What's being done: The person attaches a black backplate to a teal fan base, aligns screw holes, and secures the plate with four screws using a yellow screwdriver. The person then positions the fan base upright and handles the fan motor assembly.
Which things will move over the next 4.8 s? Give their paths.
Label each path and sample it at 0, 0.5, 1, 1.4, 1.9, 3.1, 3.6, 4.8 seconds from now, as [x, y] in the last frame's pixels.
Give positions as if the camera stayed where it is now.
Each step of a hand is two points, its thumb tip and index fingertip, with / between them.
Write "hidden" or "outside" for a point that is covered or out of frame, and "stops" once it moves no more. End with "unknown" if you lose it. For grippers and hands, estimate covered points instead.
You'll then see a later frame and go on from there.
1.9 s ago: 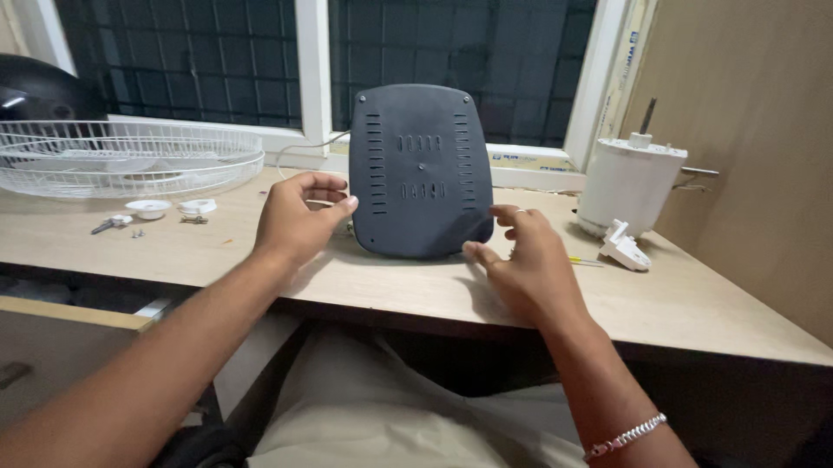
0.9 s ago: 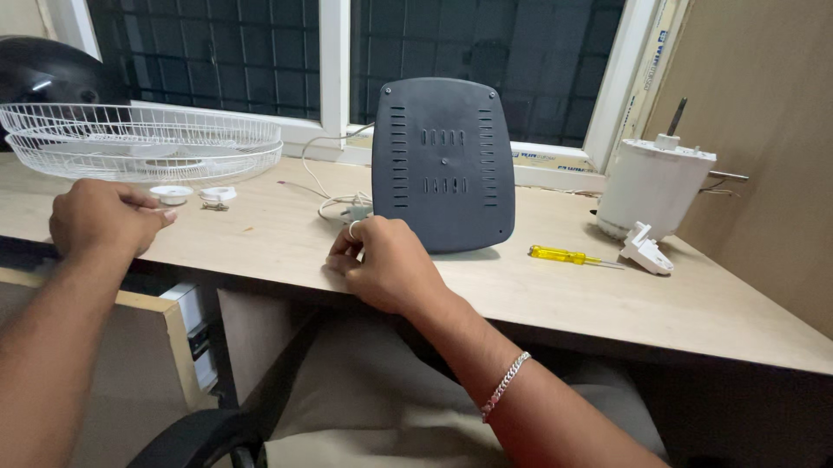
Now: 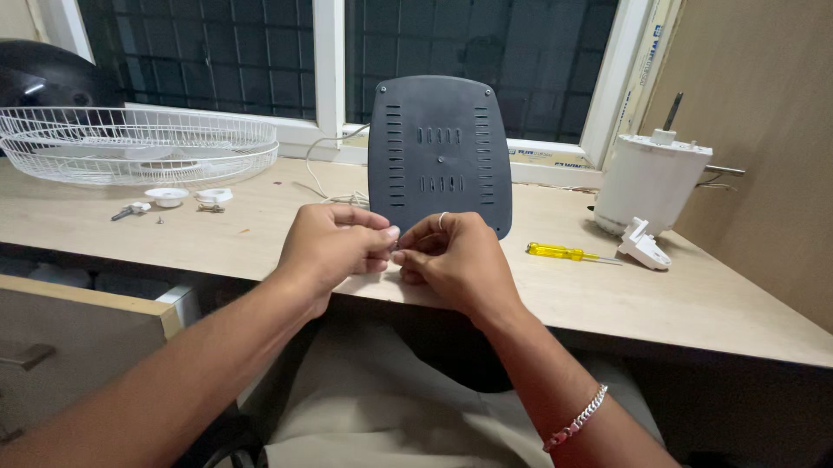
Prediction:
teal fan base with black backplate: [440, 160] [440, 160] [438, 163] [458, 163] [459, 162] [462, 166] stops
yellow screwdriver: [566, 254] [566, 254] [566, 254] [566, 254] [566, 254] [540, 252] [546, 177] [472, 218]
small silver screw: [396, 244] [390, 243] [407, 242] [420, 242] stops
left hand: [393, 233]/[389, 231] [385, 232]/[382, 232] [385, 201]/[387, 218] [412, 218]/[411, 225] [411, 217]/[411, 224] [421, 251]/[416, 238] stops
right hand: [397, 253]/[403, 249] [390, 246]/[398, 252] [426, 229]/[425, 240] [425, 239]/[423, 250] [421, 236]/[424, 253] [527, 267]/[534, 254] [546, 171]/[553, 148] [465, 221]/[475, 160]

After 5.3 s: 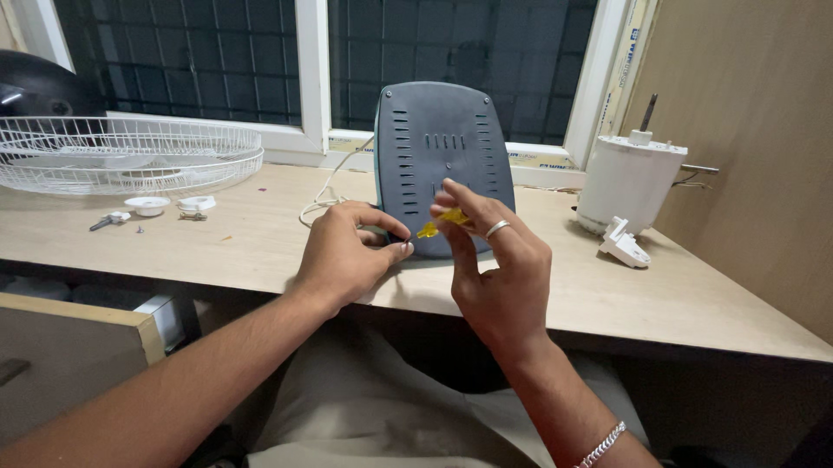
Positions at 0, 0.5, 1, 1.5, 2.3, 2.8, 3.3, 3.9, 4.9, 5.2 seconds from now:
yellow screwdriver: [442, 224] [447, 224] [446, 224] [445, 229] [447, 225] [445, 226] [446, 226] [441, 235] [429, 246] [426, 249]
left hand: [410, 250]/[406, 240] [409, 249]/[408, 237] [407, 249]/[408, 236] [407, 250]/[411, 236] [406, 250]/[410, 236] [405, 250]/[409, 236] [401, 251]/[396, 235] [398, 234]/[397, 234] stops
right hand: [443, 228]/[447, 180] [438, 224]/[453, 193] [442, 222]/[452, 191] [436, 223]/[445, 199] [438, 224]/[450, 185] [440, 221]/[444, 188] [436, 229]/[445, 196] [437, 246]/[436, 225] [425, 246]/[432, 247] [427, 236]/[441, 259]

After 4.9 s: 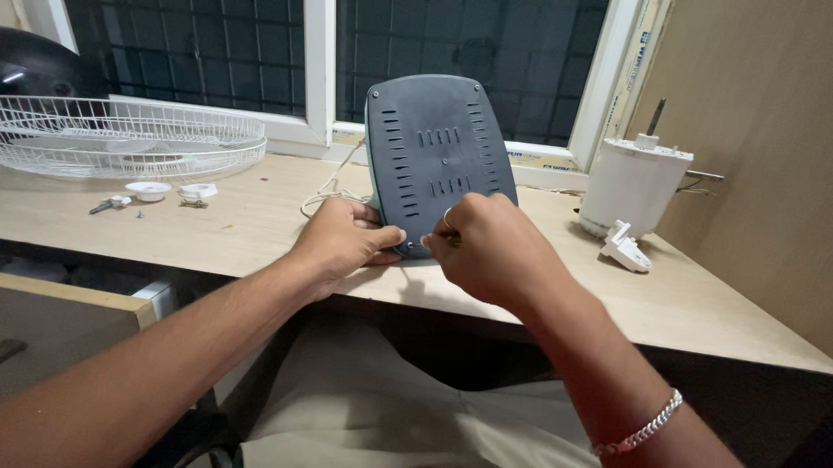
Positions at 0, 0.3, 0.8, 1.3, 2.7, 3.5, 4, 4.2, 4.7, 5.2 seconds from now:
teal fan base with black backplate: [445, 161] [443, 162] [443, 161] [441, 160] [434, 159] [435, 160] [437, 166] [443, 171] [458, 178] [459, 178]
yellow screwdriver: [436, 242] [433, 245] [447, 249] [444, 247] hidden [562, 266] stops
small silver screw: [410, 244] [409, 245] [410, 245] [407, 244] [356, 200] [345, 167] [347, 132] [360, 124] [389, 112] [390, 112]
left hand: [399, 233]/[398, 233] [401, 233]/[400, 234] [401, 233]/[398, 232] [398, 233]/[397, 235] [376, 205]/[359, 178] [387, 208]/[358, 178] [375, 201]/[358, 184] [372, 200]/[348, 179] [376, 220]/[365, 192] [377, 226]/[361, 197]
right hand: [430, 242]/[437, 243] [432, 232]/[445, 255] [436, 259]/[429, 240] [429, 248]/[431, 240] [526, 265]/[539, 265] [457, 236]/[478, 215] [435, 257]/[446, 244] [429, 266]/[432, 258] [422, 270]/[430, 247] [427, 271]/[427, 261]

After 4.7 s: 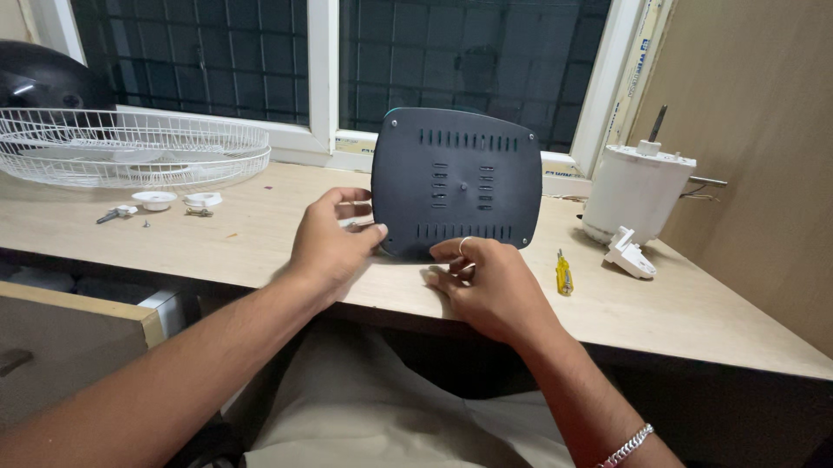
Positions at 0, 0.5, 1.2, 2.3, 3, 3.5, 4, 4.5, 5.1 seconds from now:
small silver screw: [146, 224] [146, 224] [146, 224] [146, 224] hidden hidden hidden [437, 244] hidden
left hand: [380, 228]/[370, 200] [382, 234]/[366, 205] [386, 239]/[371, 210] [347, 222]/[333, 205] [150, 225]/[144, 215] [164, 226]/[169, 216] [427, 225]/[417, 222] [440, 237]/[422, 230] [409, 219]/[393, 214]
right hand: [427, 277]/[434, 253] [431, 278]/[431, 267] [432, 279]/[432, 270] [430, 277]/[429, 273] [430, 278]/[430, 272] [434, 279]/[432, 275] [428, 277]/[432, 266] [435, 259]/[440, 256] [434, 237]/[443, 247]

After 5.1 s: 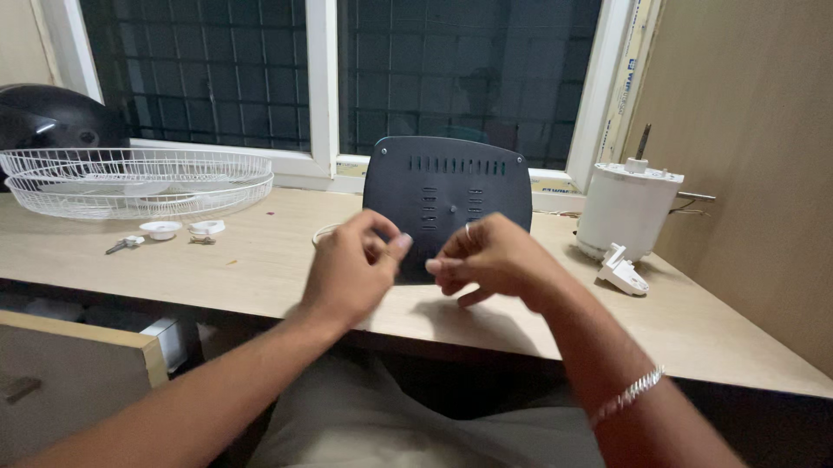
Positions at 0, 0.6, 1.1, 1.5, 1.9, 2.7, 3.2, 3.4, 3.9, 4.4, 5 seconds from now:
teal fan base with black backplate: [452, 208] [451, 207] [459, 215] [466, 214] [473, 214] [473, 214] [475, 215] [474, 215] [472, 217] [463, 212] [468, 218]
yellow screwdriver: [557, 294] [557, 294] [557, 294] [557, 294] [557, 294] [557, 294] [557, 294] [557, 294] [549, 290] [544, 287] [472, 260]
small silver screw: [384, 151] [384, 151] [384, 151] [384, 151] [412, 155] [407, 160] stops
left hand: [406, 246]/[391, 241] [387, 262]/[368, 239] [392, 278]/[374, 242] [394, 283]/[381, 239] [398, 285]/[387, 240] [398, 265]/[389, 242] [402, 265]/[391, 242] [399, 261]/[390, 244] [419, 280]/[375, 217] [404, 291]/[408, 270] [410, 283]/[410, 272]
right hand: [430, 263]/[440, 272] [405, 285]/[412, 284] [406, 280]/[411, 275] [416, 278]/[414, 268] [410, 277]/[409, 263] [411, 275]/[412, 266] [409, 278]/[417, 271] [408, 271]/[421, 271] [450, 230]/[477, 242] [535, 298]/[546, 288] [447, 298]/[458, 253]

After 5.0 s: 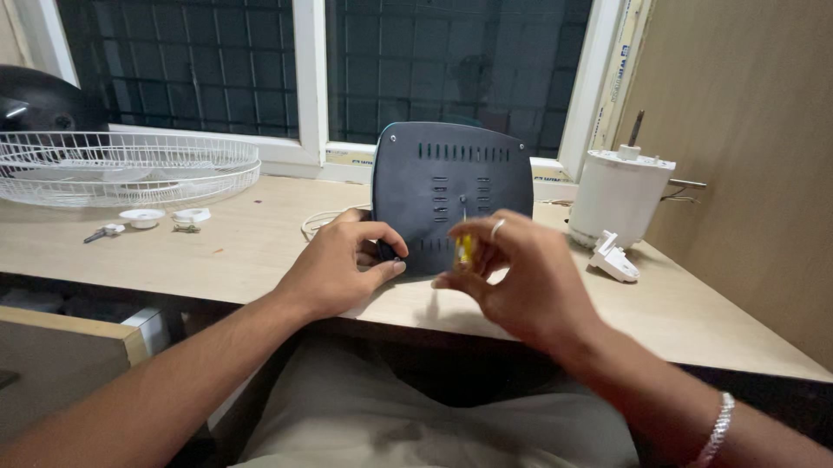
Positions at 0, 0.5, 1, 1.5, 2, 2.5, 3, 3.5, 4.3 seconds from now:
yellow screwdriver: [465, 242] [436, 269] stops
right hand: [439, 283]/[450, 236] [422, 282]/[427, 264] [426, 282]/[443, 252] [444, 271]/[456, 249] [440, 262]/[451, 250] [436, 264]/[448, 256] [441, 273]/[459, 262] [434, 263]/[453, 260] [443, 273]/[455, 267]

